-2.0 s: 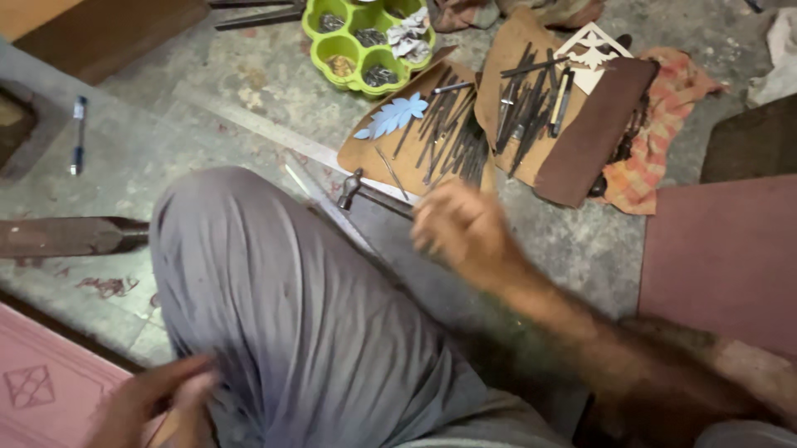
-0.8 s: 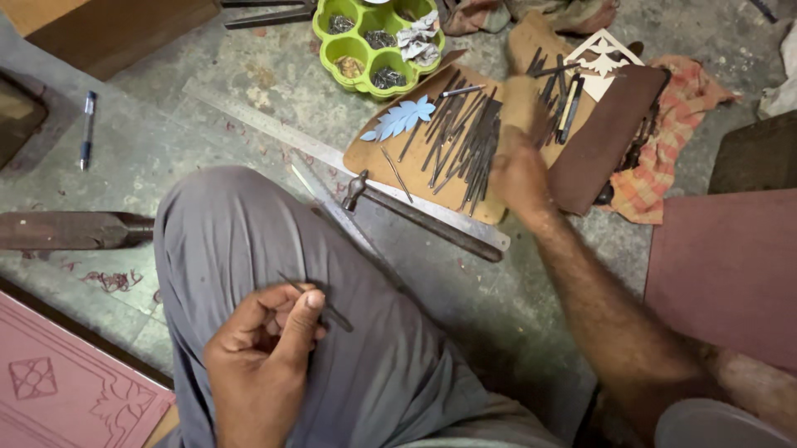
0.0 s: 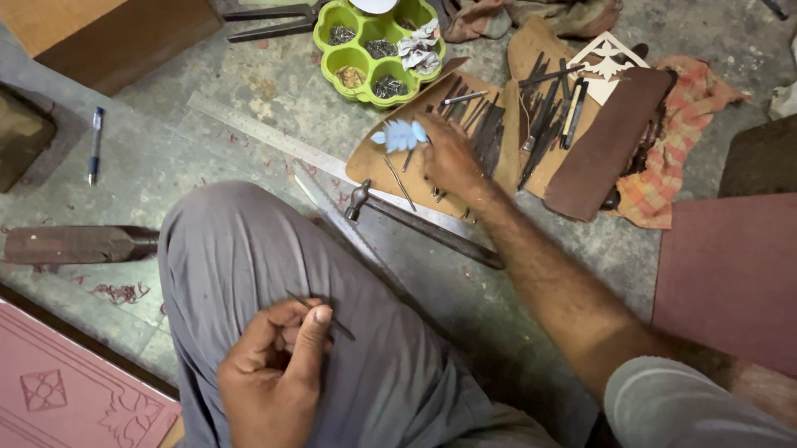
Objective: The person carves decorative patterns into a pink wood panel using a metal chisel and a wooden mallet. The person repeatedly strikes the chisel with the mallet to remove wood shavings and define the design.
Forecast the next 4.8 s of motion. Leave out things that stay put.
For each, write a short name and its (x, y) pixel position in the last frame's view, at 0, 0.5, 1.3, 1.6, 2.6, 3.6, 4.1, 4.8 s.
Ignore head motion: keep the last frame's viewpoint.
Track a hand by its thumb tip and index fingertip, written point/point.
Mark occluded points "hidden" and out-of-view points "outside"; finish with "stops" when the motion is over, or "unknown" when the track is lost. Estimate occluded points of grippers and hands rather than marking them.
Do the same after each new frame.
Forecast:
dark wooden mallet: (82, 244) (82, 244) (82, 244) (82, 244) (12, 286) outside outside outside
thin dark metal chisel: (321, 316) (319, 319) (321, 305) (235, 361) outside outside outside outside
light blue leaf stencil: (401, 136) (397, 156) (397, 156) (397, 156) hidden hidden hidden hidden
left hand: (323, 313)/(319, 308) (320, 317)/(315, 311) (325, 309)/(322, 307) (224, 356)/(239, 346) outside outside outside outside
right hand: (433, 143)/(426, 109) (455, 111)/(466, 95) (445, 116)/(462, 84) (405, 107)/(408, 89) (51, 263)/(76, 217) outside outside outside

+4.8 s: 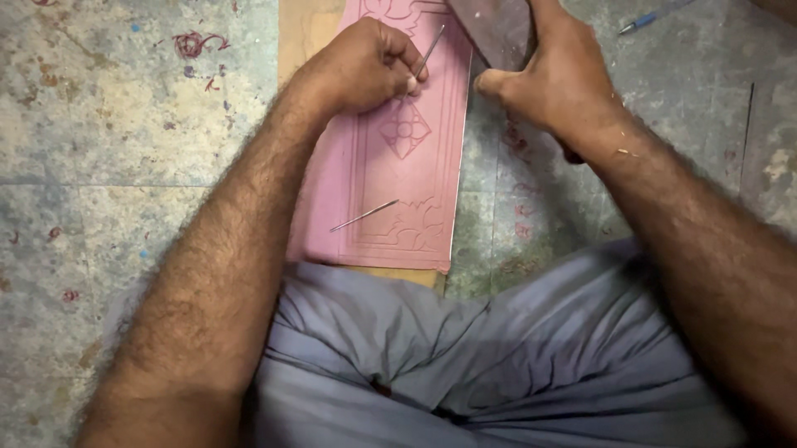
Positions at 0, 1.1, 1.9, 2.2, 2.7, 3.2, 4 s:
dark wooden mallet: (517, 56) (517, 57) (512, 53) (510, 56) (501, 58) (491, 58) (377, 33)
thin dark metal chisel: (427, 56) (433, 63) (419, 59) (425, 64) (420, 74) (413, 69) (317, 132)
left hand: (409, 82)/(420, 81) (409, 79)/(423, 82) (404, 83)/(414, 79) (406, 86)/(420, 84) (394, 92)/(409, 95) (399, 93)/(407, 91) (330, 128)/(325, 124)
right hand: (487, 84)/outside (488, 86)/(515, 7) (488, 89)/outside (486, 92)/(512, 2) (484, 99)/(507, 15) (481, 98)/(505, 11) (396, 60)/outside

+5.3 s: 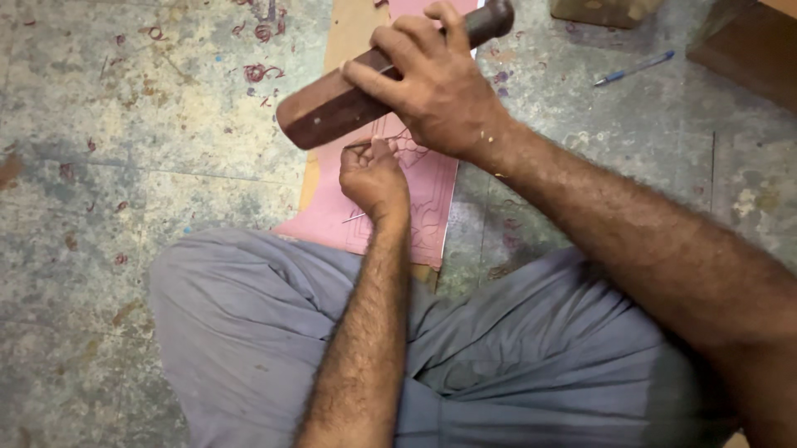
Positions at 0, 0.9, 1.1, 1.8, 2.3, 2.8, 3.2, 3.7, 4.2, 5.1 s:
dark wooden mallet: (389, 75) (408, 76) (418, 61) (554, 90) (507, 82) (511, 78) (514, 88) (535, 71) (540, 72) (560, 69)
thin dark metal chisel: (374, 142) (383, 143) (374, 137) (441, 88) (450, 98) (455, 96) (451, 102) (415, 106) (414, 114) (414, 125)
left hand: (376, 139)/(375, 140) (380, 135)/(379, 135) (381, 132)/(376, 129) (432, 103)/(444, 97) (445, 113)/(460, 105) (442, 109)/(457, 110) (434, 109)/(443, 115) (410, 119)/(414, 123) (418, 121)/(417, 119) (413, 131)/(412, 125)
right hand: (391, 96)/(363, 73) (406, 98)/(376, 81) (415, 81)/(391, 49) (514, 102)/(554, 52) (492, 102)/(522, 30) (489, 106)/(519, 43) (496, 109)/(521, 48) (506, 84)/(541, 14) (511, 85)/(551, 20) (530, 81)/(566, 28)

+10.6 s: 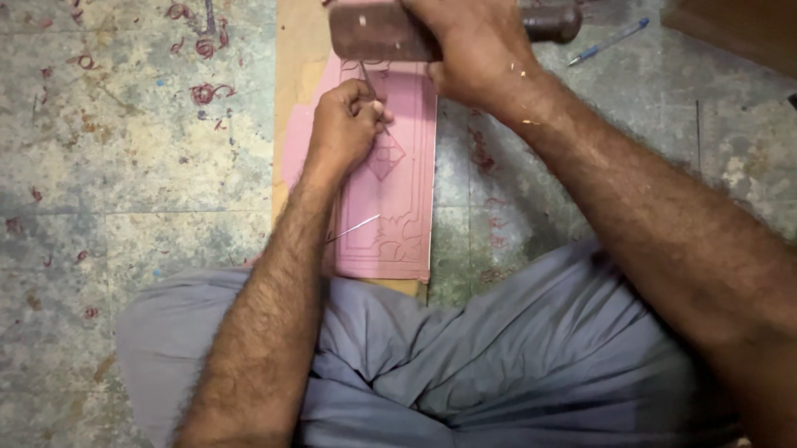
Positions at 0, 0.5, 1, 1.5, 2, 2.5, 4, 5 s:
dark wooden mallet: hidden hidden hidden (450, 39) (458, 26) (509, 34) (559, 103) (550, 95)
thin dark metal chisel: (372, 95) (383, 104) (375, 100) (378, 105) (373, 124) (354, 103) (363, 173) (452, 130)
left hand: (377, 102)/(381, 103) (382, 109)/(390, 109) (381, 106)/(386, 107) (382, 110)/(387, 112) (380, 129)/(382, 126) (363, 110)/(366, 106) (386, 195)/(387, 187) (418, 146)/(420, 138)

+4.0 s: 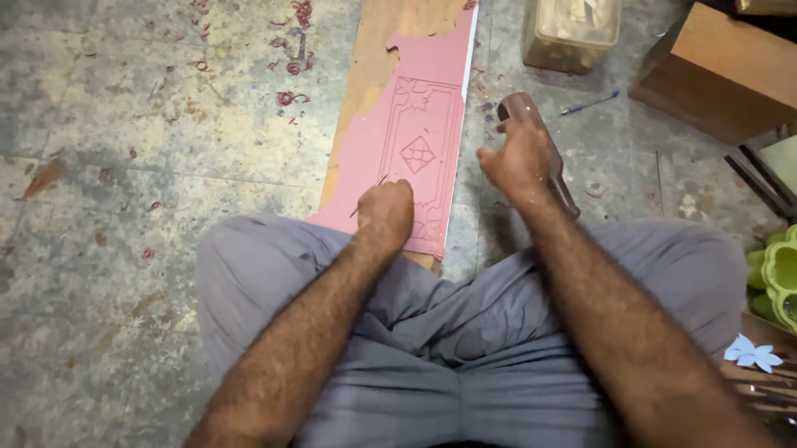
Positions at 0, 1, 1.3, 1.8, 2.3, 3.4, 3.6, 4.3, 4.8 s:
thin dark metal chisel: (380, 185) (455, 159) (456, 143) (429, 147) (432, 146) (433, 146) (425, 141) stops
left hand: (397, 206)/(398, 200) (429, 166)/(430, 162) (394, 102)/(391, 97) (271, 41)/(271, 49) (269, 49)/(270, 57) (300, 66)/(303, 70) (310, 68)/(311, 71) (327, 79)/(330, 83) (336, 81)/(336, 84)
right hand: (483, 153)/(502, 125) (454, 151)/(449, 157) (454, 140)/(456, 145) (429, 149)/(431, 143) (431, 151)/(437, 147) (431, 149)/(439, 149) (425, 146)/(432, 148) stops

